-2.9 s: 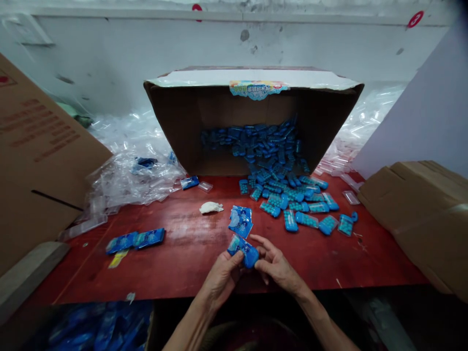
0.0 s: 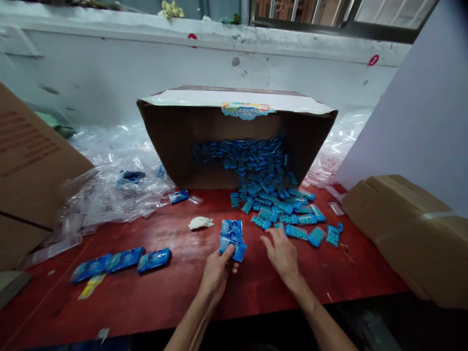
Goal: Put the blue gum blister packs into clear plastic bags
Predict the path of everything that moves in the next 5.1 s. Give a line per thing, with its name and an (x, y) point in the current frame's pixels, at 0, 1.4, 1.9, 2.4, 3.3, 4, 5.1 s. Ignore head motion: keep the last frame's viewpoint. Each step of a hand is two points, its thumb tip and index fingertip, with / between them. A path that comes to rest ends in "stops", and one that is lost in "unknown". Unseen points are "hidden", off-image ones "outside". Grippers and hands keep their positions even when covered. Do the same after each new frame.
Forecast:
blue gum blister pack: (279, 228) (248, 263) (249, 260) (246, 261) (240, 267) (241, 270) (162, 273)
blue printed plastic sleeve: (233, 249) (225, 256) (225, 256) (227, 257) (234, 262) (236, 267) (162, 273)
left hand: (235, 246)/(235, 254) (225, 251)/(227, 258) (226, 251)/(229, 257) (231, 254)/(232, 257) (238, 262)/(244, 264) (240, 272)/(247, 271) (229, 249)/(228, 250)
right hand: (264, 236)/(264, 234) (253, 268)/(251, 259) (252, 266)/(251, 256) (249, 268)/(247, 260) (245, 277)/(248, 258) (249, 285)/(245, 252) (237, 242)/(237, 246)

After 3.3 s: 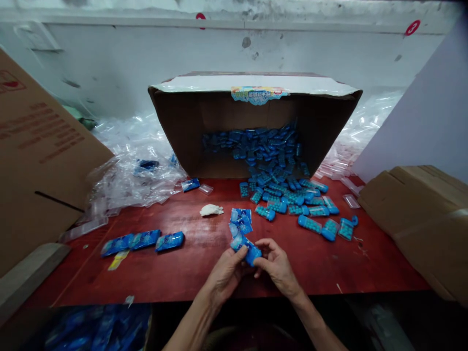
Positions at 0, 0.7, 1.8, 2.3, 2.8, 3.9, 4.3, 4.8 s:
blue gum blister pack: (249, 252) (249, 255) (178, 252) stops
blue printed plastic sleeve: (243, 247) (245, 252) (178, 252) stops
blue printed plastic sleeve: hidden hidden (241, 221) (241, 223) (239, 226) (238, 229) (238, 236) (242, 240)
left hand: (248, 248)/(253, 250) (249, 257)/(256, 256) (238, 234)/(237, 236) (241, 243)/(243, 232) (227, 219)/(226, 209) (242, 234)/(243, 236) (240, 236)/(240, 239) (242, 236)/(242, 242)
right hand: (253, 261)/(256, 244) (257, 269)/(254, 238) (246, 229)/(246, 233) (248, 228)/(248, 231) (244, 218)/(243, 218) (246, 237)/(245, 244) (246, 234)/(246, 227) (246, 234)/(251, 242)

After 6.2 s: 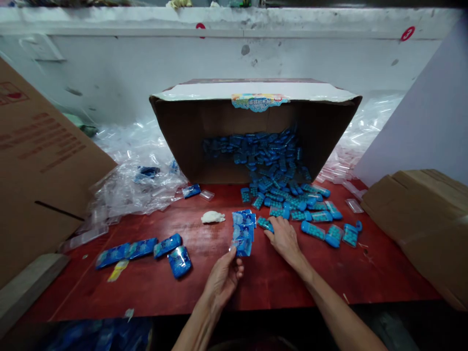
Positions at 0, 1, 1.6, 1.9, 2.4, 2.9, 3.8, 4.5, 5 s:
blue gum blister pack: (265, 224) (262, 254) (255, 258) (252, 260) (251, 260) (240, 259) (166, 249) stops
blue printed plastic sleeve: (241, 248) (240, 246) (241, 249) (245, 253) (246, 256) (238, 258) (166, 249) stops
blue printed plastic sleeve: hidden hidden hidden hidden hidden hidden (244, 230) (242, 238) (235, 241)
left hand: (236, 248)/(237, 255) (237, 246)/(238, 251) (243, 248)/(244, 248) (242, 254)/(248, 243) (249, 256)/(252, 255) (237, 256)/(239, 254) (226, 247)/(221, 241) (247, 237)/(246, 238) (239, 240)/(237, 245)
right hand: (268, 230)/(268, 223) (264, 262)/(262, 250) (257, 267)/(252, 255) (261, 266)/(257, 244) (259, 267)/(257, 240) (255, 261)/(251, 248) (249, 235)/(246, 238) (249, 234)/(248, 234) (255, 225)/(253, 215)

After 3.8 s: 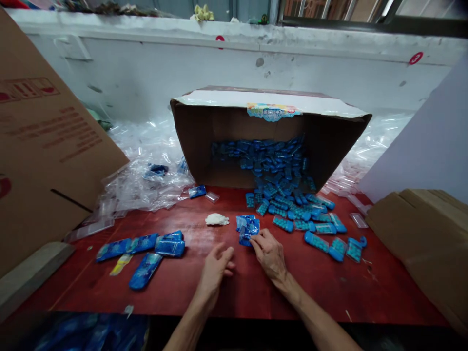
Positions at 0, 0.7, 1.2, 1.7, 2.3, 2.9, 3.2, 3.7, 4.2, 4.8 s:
blue gum blister pack: (283, 223) (283, 223) (283, 223) (283, 223) (283, 223) (276, 232) (275, 241) (268, 259) (265, 256) (256, 262)
blue printed plastic sleeve: (248, 234) (245, 242) (239, 244) (253, 240) (257, 243) (250, 249) (246, 248) (244, 249) (246, 248) (249, 249)
left hand: (230, 249)/(225, 243) (251, 242)/(249, 243) (243, 244)/(240, 249) (258, 239)/(256, 245) (262, 244)/(263, 250) (248, 248)/(249, 257) (245, 246)/(247, 254) (245, 246)/(247, 255) (247, 247)/(249, 254) (249, 251)/(254, 251)
right hand: (253, 240)/(249, 243) (253, 239)/(252, 239) (259, 230)/(257, 221) (263, 238)/(262, 246) (264, 241)/(268, 252) (279, 237)/(277, 233) (275, 250)/(273, 240) (270, 267)/(264, 255) (267, 268)/(262, 253) (264, 272)/(258, 250)

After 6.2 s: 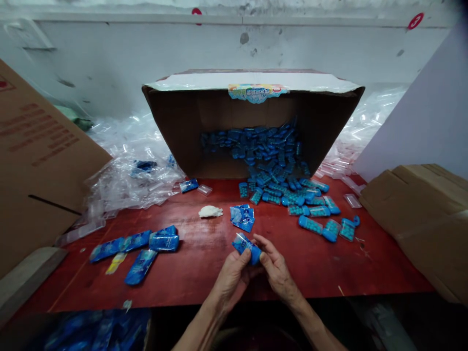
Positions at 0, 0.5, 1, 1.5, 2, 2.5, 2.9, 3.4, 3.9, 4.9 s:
blue gum blister pack: (248, 249) (246, 254) (243, 254) (195, 250) (155, 261) stops
blue gum blister pack: (311, 224) (311, 224) (311, 224) (311, 224) (311, 224) (311, 224) (311, 224) (306, 218) (293, 222) (265, 228)
blue gum blister pack: (331, 230) (331, 230) (331, 230) (331, 230) (331, 230) (331, 230) (331, 230) (324, 226) (318, 221) (292, 230)
blue printed plastic sleeve: (246, 248) (244, 253) (242, 253) (195, 250) (155, 261) stops
blue printed plastic sleeve: hidden hidden hidden hidden (242, 216) (239, 228) (241, 228) (256, 235) (250, 237) (238, 241)
left hand: (251, 250)/(257, 244) (249, 259)/(254, 248) (246, 261)/(253, 248) (203, 252)/(206, 245) (219, 243)/(214, 235) (242, 230)/(241, 236) (246, 228)/(243, 238) (261, 239)/(257, 242) unknown
right hand: (262, 254)/(256, 237) (260, 261)/(254, 239) (252, 270)/(250, 239) (245, 246)/(240, 236) (251, 222)/(249, 224) (247, 226)/(245, 228) (249, 224)/(248, 233) (298, 220)/(298, 217) (306, 225)/(305, 217) (260, 224)/(260, 220)

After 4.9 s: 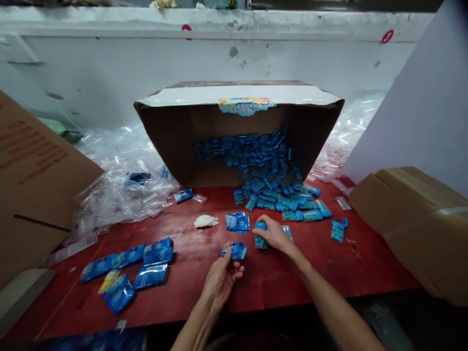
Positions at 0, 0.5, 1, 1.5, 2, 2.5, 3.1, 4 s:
blue gum blister pack: (260, 235) (254, 245) (251, 250) (252, 251) (250, 256) (242, 256) (238, 249) (236, 251)
left hand: (234, 249)/(235, 257) (231, 249)/(234, 254) (227, 248)/(229, 250) (228, 249)/(229, 252) (228, 249)/(231, 250) (231, 247)/(234, 251) (233, 248)/(237, 253) (234, 250)/(247, 252)
right hand: (255, 232)/(255, 227) (257, 238)/(261, 234) (257, 245)/(263, 243) (257, 247)/(264, 245) (256, 252)/(261, 251) (244, 258)/(248, 256) (243, 257)/(247, 253) (251, 254)/(240, 246)

